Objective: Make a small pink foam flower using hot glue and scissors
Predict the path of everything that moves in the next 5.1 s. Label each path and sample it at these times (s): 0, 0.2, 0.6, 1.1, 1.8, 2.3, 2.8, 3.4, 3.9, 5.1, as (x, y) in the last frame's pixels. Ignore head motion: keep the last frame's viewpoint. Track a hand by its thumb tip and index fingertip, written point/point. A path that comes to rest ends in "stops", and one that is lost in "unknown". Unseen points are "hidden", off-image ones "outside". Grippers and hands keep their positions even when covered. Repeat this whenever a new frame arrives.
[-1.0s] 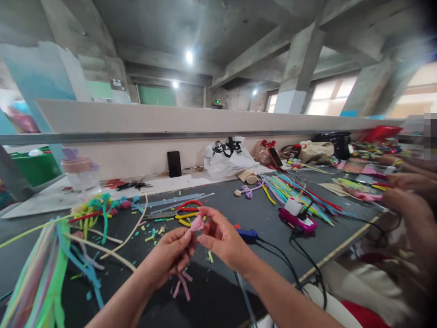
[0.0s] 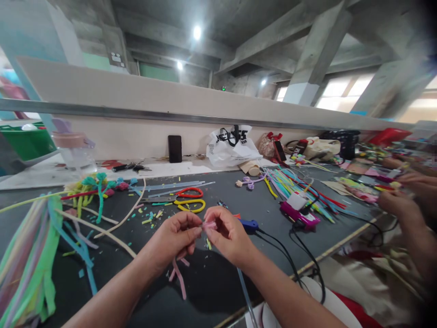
pink foam flower with stem: (207, 225) (207, 229) (206, 231) (207, 226) (205, 231) (203, 230) (207, 230) (204, 230) (203, 232) (204, 237)
left hand: (205, 228)/(201, 227) (205, 227)/(202, 231) (205, 231)/(200, 237) (202, 235)/(207, 244) (203, 236)/(198, 248) (201, 234)/(196, 251) (205, 235)/(197, 249) (206, 233)/(196, 244) (203, 235)/(197, 243) (204, 237)/(198, 253)
right hand: (207, 230)/(208, 225) (207, 233)/(207, 231) (206, 234)/(207, 234) (204, 230)/(205, 229) (204, 235)/(201, 230) (201, 231)/(202, 231) (202, 234)/(203, 232) (201, 236)/(200, 232) (203, 237)/(203, 233) (204, 245)/(203, 219)

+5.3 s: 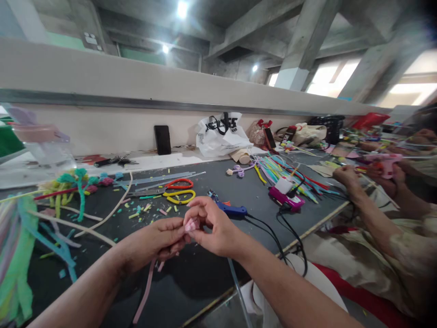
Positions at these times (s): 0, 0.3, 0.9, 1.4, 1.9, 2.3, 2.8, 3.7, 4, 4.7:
pink foam flower with stem: (190, 226) (192, 222) (192, 224) (193, 221) (196, 219) (191, 217) (144, 194) (159, 202) (163, 208) (164, 217)
red and yellow handled scissors: (165, 192) (165, 192) (165, 192) (165, 192) (165, 192) (165, 192) (165, 192) (193, 195) (203, 203) (201, 211)
left hand: (190, 229)/(186, 242) (191, 226)/(187, 237) (192, 226)/(185, 241) (191, 223)/(184, 239) (194, 225)/(191, 237) (187, 226)/(185, 240) (154, 197)/(157, 205) (161, 204)/(168, 211) (165, 210)/(172, 214) (167, 215)/(173, 226)
right hand: (189, 235)/(189, 210) (190, 232)/(189, 217) (192, 230)/(189, 225) (192, 228)/(193, 217) (192, 224)/(196, 213) (187, 228)/(191, 213) (182, 196)/(175, 188) (195, 221)/(192, 191) (207, 219)/(197, 198) (215, 229)/(195, 209)

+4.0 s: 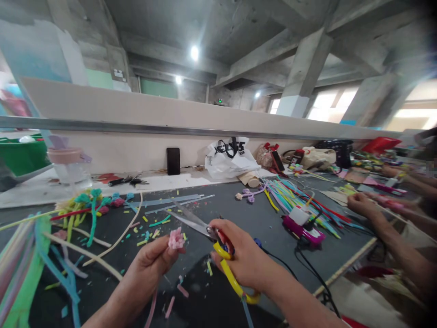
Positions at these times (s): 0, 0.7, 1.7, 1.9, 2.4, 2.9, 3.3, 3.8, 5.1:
pink foam flower with stem: (175, 241) (177, 253) (176, 252) (174, 261) (178, 284) (174, 262) (175, 243) (173, 240) (143, 312)
red and yellow handled scissors: (218, 240) (215, 248) (225, 238) (218, 248) (216, 261) (222, 245) (216, 246) (213, 245) (208, 243)
left hand: (178, 245)/(183, 248) (182, 253)/(184, 264) (180, 256)/(182, 276) (179, 263)/(177, 288) (180, 286)/(178, 309) (177, 265)/(176, 292) (179, 247)/(180, 254) (178, 246)/(177, 258) (178, 243)/(179, 251)
right hand: (220, 256)/(210, 231) (228, 270)/(208, 244) (233, 256)/(212, 231) (234, 267)/(208, 245) (228, 276)/(209, 261) (229, 261)/(208, 238) (230, 261)/(208, 237) (228, 257)/(209, 239) (222, 256)/(205, 241)

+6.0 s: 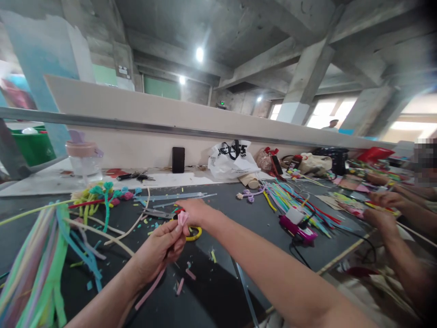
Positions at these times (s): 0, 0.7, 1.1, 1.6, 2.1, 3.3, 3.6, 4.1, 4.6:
pink foam flower with stem: (183, 220) (209, 231) (204, 242) (201, 243) (203, 238) stops
left hand: (185, 223)/(187, 235) (202, 246)/(197, 261) (202, 249)/(200, 248) (201, 249)/(200, 248) (194, 241)/(193, 242) (201, 243)/(201, 250) (200, 243)/(201, 250) (196, 240)/(198, 241) (198, 241)/(201, 242)
right hand: (180, 220)/(175, 207) (213, 230)/(203, 233) (206, 240)/(200, 250) (203, 244)/(196, 253) (204, 240)/(201, 252) (206, 243)/(206, 256) (206, 243)/(209, 258) (209, 239)/(210, 253) (208, 243)/(209, 257)

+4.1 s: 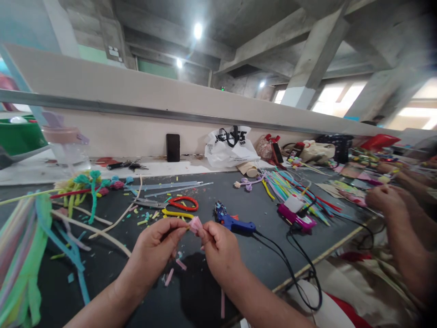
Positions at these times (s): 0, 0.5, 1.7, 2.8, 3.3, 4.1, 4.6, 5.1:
pink foam flower with stem: (195, 226) (193, 227) (193, 230) (195, 229) (193, 232) (194, 237) (194, 231) (195, 231)
left hand: (184, 230)/(188, 231) (187, 231)/(190, 232) (182, 240)/(191, 237) (183, 239)/(188, 233) (185, 238)/(188, 239) (187, 244)/(193, 249) (184, 237)/(194, 232) (189, 236)/(190, 241)
right hand: (199, 229)/(201, 243) (198, 233)/(199, 247) (198, 235)/(202, 250) (201, 236)/(203, 249) (194, 239)/(194, 247) (193, 236)/(199, 250) (194, 234)/(197, 244) (199, 238)/(200, 252)

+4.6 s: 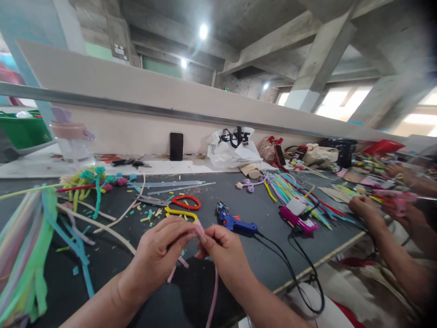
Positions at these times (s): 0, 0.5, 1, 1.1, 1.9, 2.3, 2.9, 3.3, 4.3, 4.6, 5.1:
left hand: (189, 235)/(199, 230) (193, 234)/(195, 239) (194, 241)/(198, 245) (193, 241)/(197, 247) (192, 235)/(198, 232) (190, 237)/(198, 231) (194, 236)/(196, 244) (192, 241)/(197, 250) (194, 238)/(195, 243) (196, 240)/(195, 251) (193, 235)/(196, 238)
right hand: (198, 232)/(200, 243) (203, 237)/(204, 250) (203, 240)/(204, 251) (202, 241)/(204, 253) (200, 241)/(195, 249) (198, 235)/(202, 247) (201, 239)/(204, 253) (199, 242)/(202, 256) (207, 241)/(200, 248) (206, 242)/(202, 251) (207, 240)/(202, 246)

